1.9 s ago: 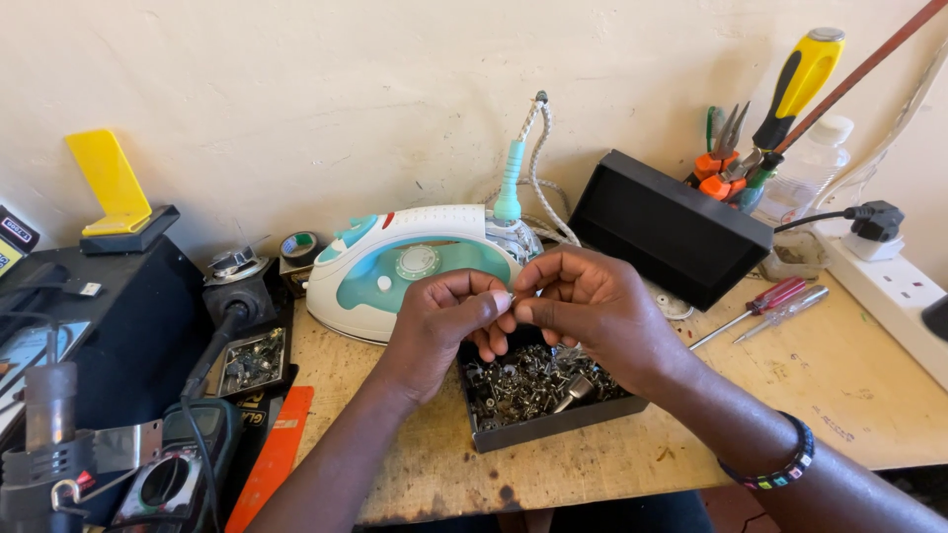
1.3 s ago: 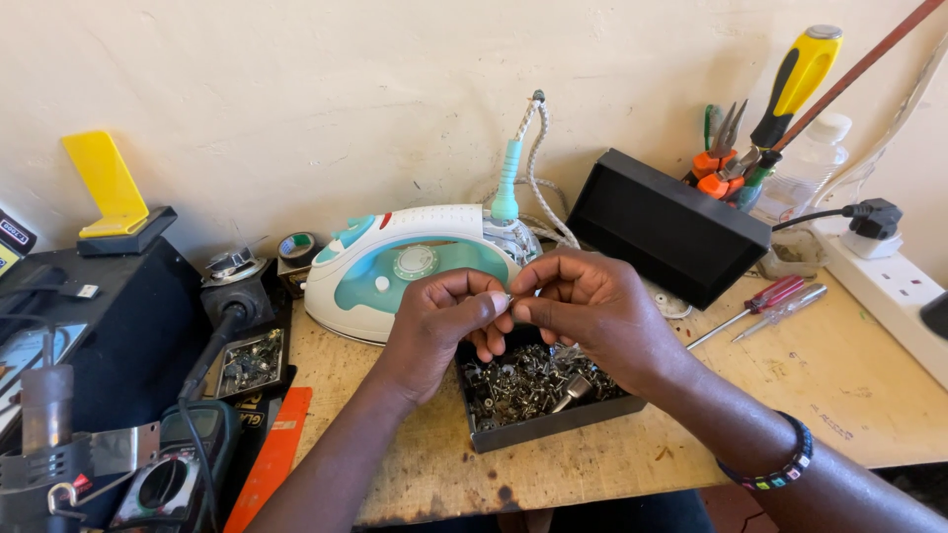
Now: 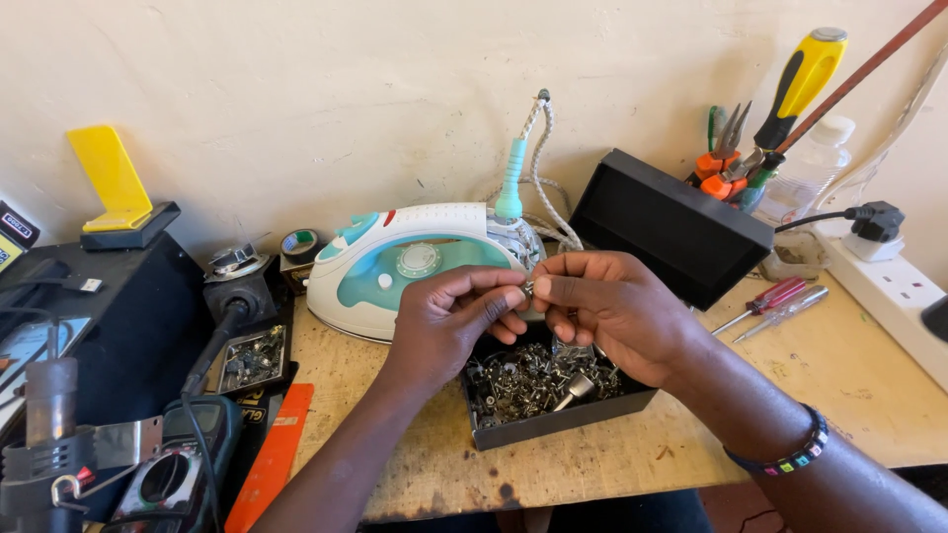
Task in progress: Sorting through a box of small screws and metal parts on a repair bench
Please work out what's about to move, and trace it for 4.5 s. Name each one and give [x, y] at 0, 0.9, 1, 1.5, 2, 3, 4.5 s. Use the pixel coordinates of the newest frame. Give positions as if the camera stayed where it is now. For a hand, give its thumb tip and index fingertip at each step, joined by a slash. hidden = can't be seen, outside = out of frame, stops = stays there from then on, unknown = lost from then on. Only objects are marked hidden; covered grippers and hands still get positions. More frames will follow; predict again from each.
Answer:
small silver screw: [529, 289] [544, 294] [543, 296] [533, 294] [539, 292] [669, 263] hidden
left hand: [517, 292]/[520, 274] [516, 292]/[522, 281] [517, 294]/[522, 282] [526, 306]/[523, 293] [513, 292]/[513, 287] [571, 284]/[572, 271] [509, 288]/[510, 288]
right hand: [541, 284]/[525, 288] [547, 294]/[533, 296] [547, 293]/[530, 295] [541, 289]/[520, 293] [548, 287]/[528, 292] [679, 252]/[665, 265] [689, 209]/[569, 262]

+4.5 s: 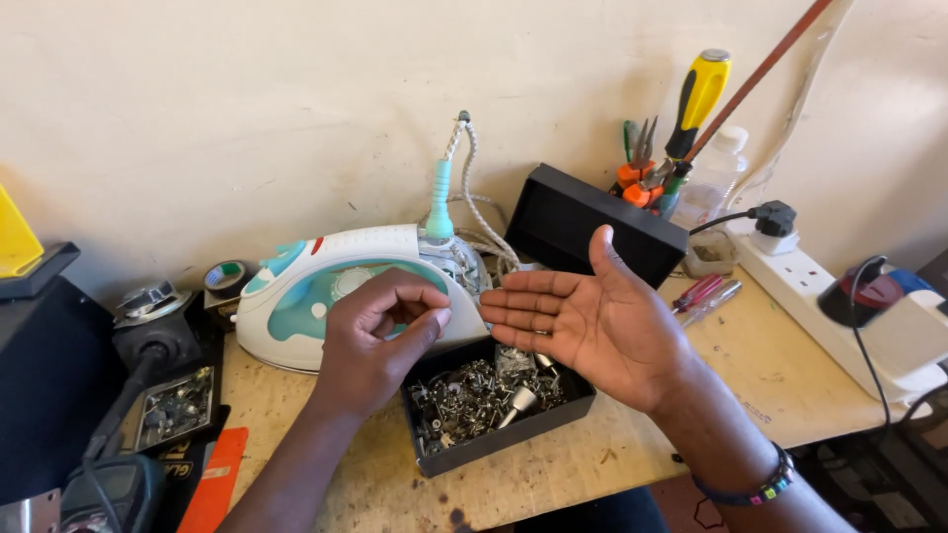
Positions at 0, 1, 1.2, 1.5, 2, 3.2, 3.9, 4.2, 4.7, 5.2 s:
clump of screws with copper washer: hidden hidden hidden hidden hidden [496, 356] [492, 335] [491, 336] [488, 338] [479, 343]
left hand: [444, 311]/[444, 311] [427, 305]/[432, 305] [427, 304]/[432, 304] [427, 306]/[432, 305] [432, 305]/[432, 293] [432, 305]/[434, 304] [443, 317]/[453, 303] [457, 332]/[467, 316] [445, 322]/[457, 304] [442, 316]/[450, 299]
right hand: [606, 224]/[500, 281] [461, 407]/[452, 410] [466, 431]/[448, 407] [480, 432]/[436, 400] [465, 373]/[445, 355] [499, 362]/[479, 352] [505, 316]/[476, 308] [508, 314]/[477, 310] [507, 317]/[472, 312] [505, 327]/[457, 318]

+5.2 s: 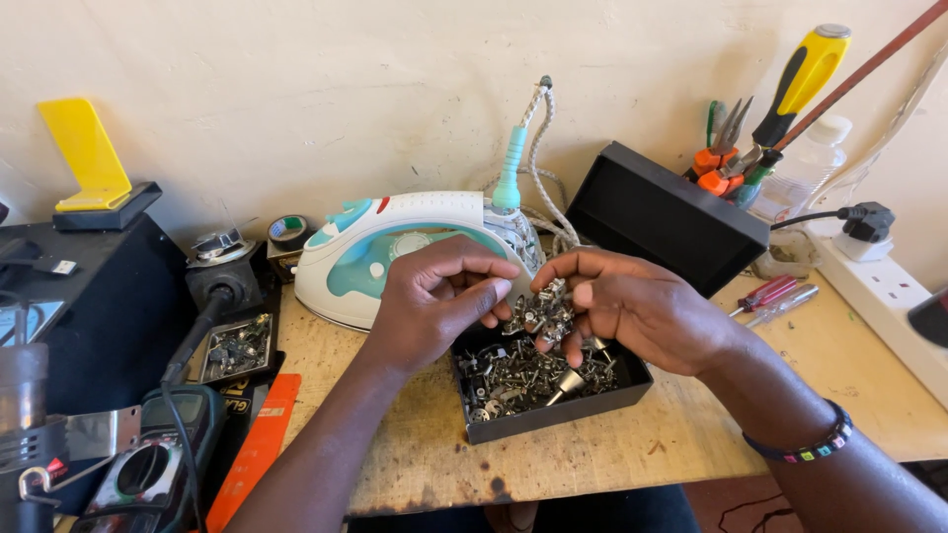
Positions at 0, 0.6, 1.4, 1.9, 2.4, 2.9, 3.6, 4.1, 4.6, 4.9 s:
small silver screw: hidden hidden hidden hidden hidden [557, 337] [555, 309] [572, 275] [575, 266] [575, 267]
right hand: [574, 300]/[521, 288] [562, 324]/[542, 299] [564, 329]/[546, 305] [556, 346]/[544, 318] [550, 350]/[551, 341] [554, 344]/[546, 340] [560, 307]/[545, 305] [583, 274]/[565, 264] [580, 267]/[558, 264] [580, 266]/[560, 266]

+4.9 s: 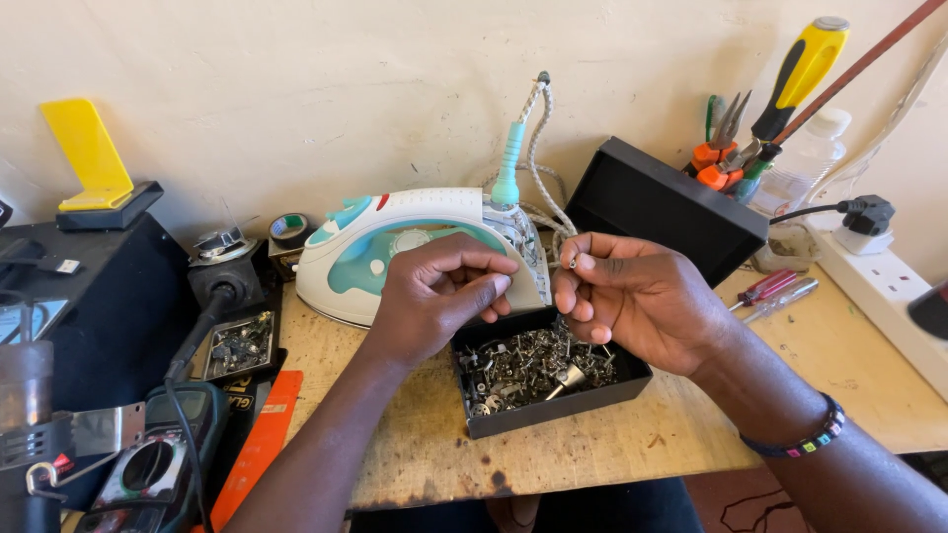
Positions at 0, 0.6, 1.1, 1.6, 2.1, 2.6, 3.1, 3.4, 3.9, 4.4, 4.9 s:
small bunch of screws and metal parts: hidden hidden hidden hidden hidden hidden hidden hidden hidden [519, 334] [536, 319]
left hand: [504, 279]/[514, 263] [500, 296]/[511, 279] [502, 292]/[511, 279] [506, 283]/[511, 275] [480, 261]/[485, 242] [484, 264]/[490, 245] [483, 267]/[490, 250] [484, 265]/[492, 248] [486, 264]/[492, 255] [482, 266]/[487, 247] [496, 283]/[507, 267]
right hand: [578, 261]/[559, 262] [827, 297]/[831, 321] [822, 315]/[794, 322] [745, 289]/[724, 285] [497, 377]/[492, 374] [511, 378]/[483, 376] [541, 344]/[507, 337] [536, 348]/[548, 347] [504, 370]/[494, 371] [521, 329]/[492, 329] [540, 315]/[535, 305]

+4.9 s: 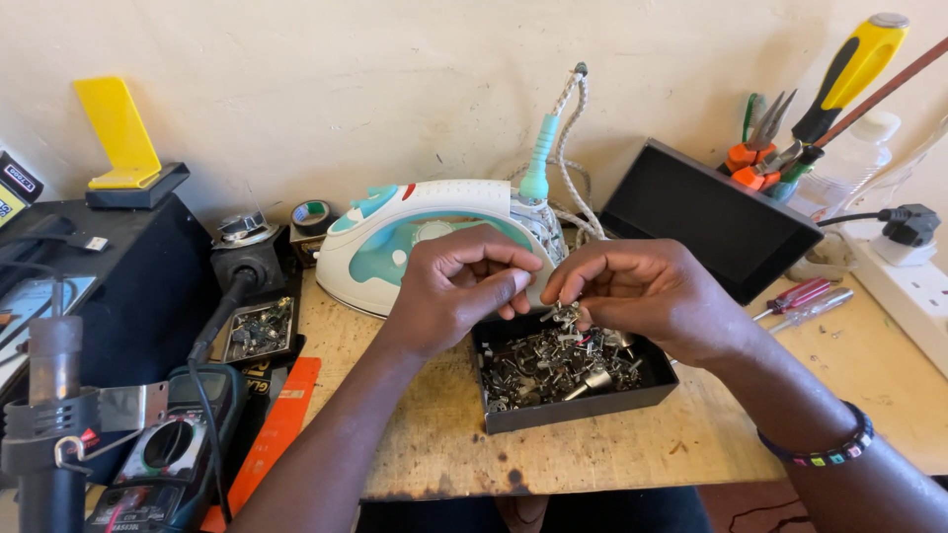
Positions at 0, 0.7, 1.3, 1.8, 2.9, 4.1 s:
left hand: [523, 278]/[535, 262] [545, 305]/[551, 285] [553, 311]/[560, 290] [527, 282]/[529, 261] stops
right hand: [567, 312]/[562, 302] [569, 321]/[567, 290] [569, 323]/[568, 300] [562, 311]/[552, 305] [539, 361]/[526, 344] [550, 386]/[556, 334]

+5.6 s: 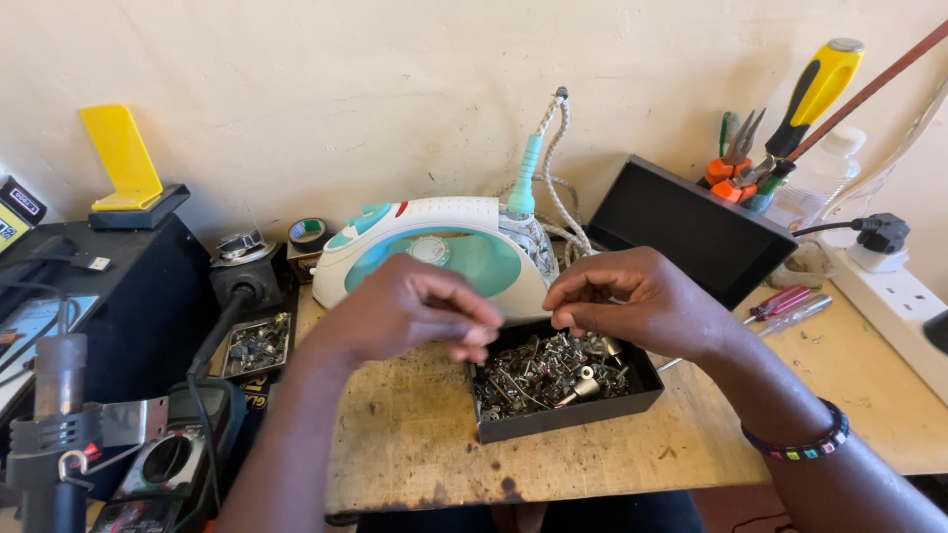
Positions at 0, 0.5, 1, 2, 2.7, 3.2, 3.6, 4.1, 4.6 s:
tangled clump of screws: hidden hidden hidden [559, 347] [552, 340] [546, 326] stops
left hand: [481, 341]/[496, 326] [418, 376]/[438, 360] [536, 323]/[552, 317] [542, 363]/[556, 334] [541, 359]/[548, 322] [540, 345]/[544, 306] [519, 334]/[539, 299] [510, 319]/[542, 294] [506, 318]/[541, 295]
right hand: [557, 318]/[540, 308] [564, 318]/[537, 317] [564, 365]/[548, 345] [581, 320]/[560, 310] [578, 325]/[557, 309] [568, 343]/[553, 316] [579, 320]/[552, 311] [587, 328]/[561, 319] [581, 338]/[556, 312]

